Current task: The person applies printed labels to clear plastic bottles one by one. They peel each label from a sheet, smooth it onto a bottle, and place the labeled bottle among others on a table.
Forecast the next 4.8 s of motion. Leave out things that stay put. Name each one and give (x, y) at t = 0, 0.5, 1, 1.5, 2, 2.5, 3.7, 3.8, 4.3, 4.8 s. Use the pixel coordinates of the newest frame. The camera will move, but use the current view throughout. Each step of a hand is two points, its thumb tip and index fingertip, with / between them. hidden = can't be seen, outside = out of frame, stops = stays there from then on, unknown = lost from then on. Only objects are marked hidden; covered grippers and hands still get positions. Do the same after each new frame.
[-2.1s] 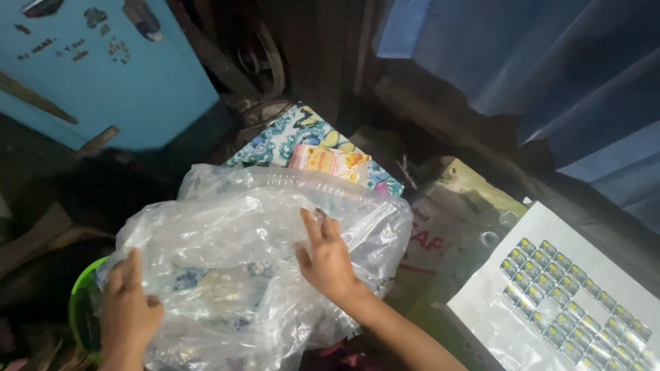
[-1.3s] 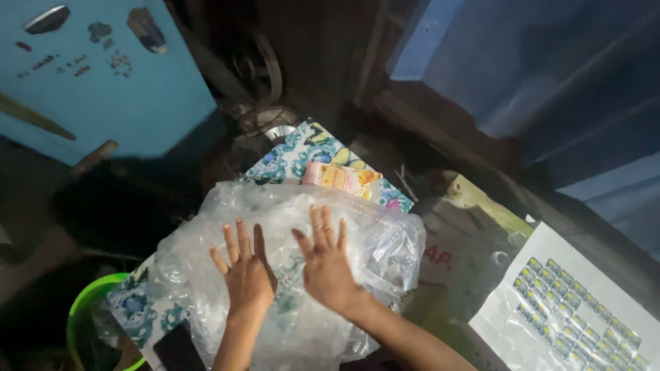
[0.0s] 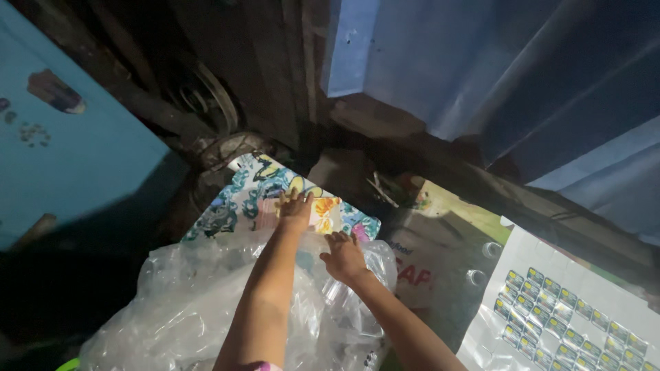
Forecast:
stack of pink Kharisma packets: (299, 213) (296, 217) (286, 213) (212, 323) outside outside outside outside stops
large clear plastic bag: (247, 314) (247, 314) (247, 314) (247, 314) (247, 314) (247, 314) (247, 314) (247, 314) (271, 369) outside
left hand: (309, 214)/(311, 192) (301, 210)/(309, 197) (313, 217)/(320, 210) (193, 334)/(195, 318) outside outside outside outside outside/(282, 359) outside
right hand: (322, 256)/(326, 237) (323, 245)/(328, 224) (330, 229)/(330, 220) (263, 335)/(260, 303) outside outside outside outside outside/(286, 366) outside

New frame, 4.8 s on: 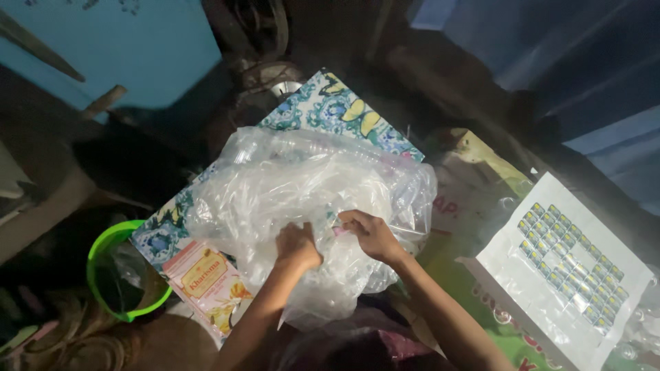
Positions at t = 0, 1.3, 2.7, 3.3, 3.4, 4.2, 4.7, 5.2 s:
large clear plastic bag: (311, 218) (481, 336) stops
left hand: (317, 255)/(304, 225) outside/(575, 348) outside outside outside outside/(518, 366) (547, 330)/(524, 320) (546, 310)/(530, 306)
right hand: (348, 225)/(342, 216) outside/(596, 360) outside outside outside outside outside outside

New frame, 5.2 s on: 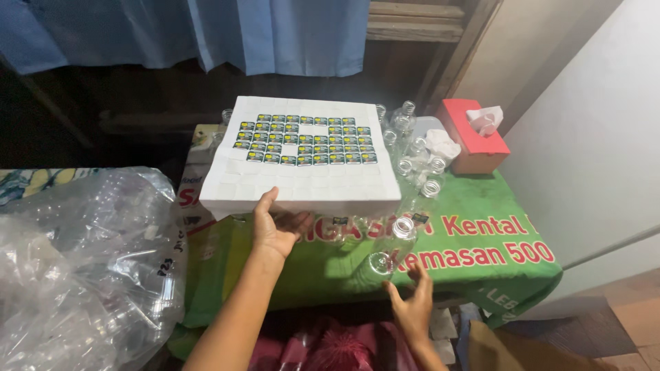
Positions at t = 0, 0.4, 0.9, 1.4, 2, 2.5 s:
white sheets of printed labels: (303, 147) (300, 144) (289, 164) (287, 180) (278, 177) (269, 158)
left hand: (272, 188)/(286, 198) (278, 180)/(282, 168) (261, 235)/(269, 220) (255, 258)/(264, 237) (190, 238)/(187, 224) (181, 237)/(172, 223)
right hand: (385, 282)/(415, 260) (373, 301)/(390, 282) (358, 317)/(368, 296) (365, 299)/(379, 272) (362, 247)/(365, 230) (357, 243)/(358, 226)

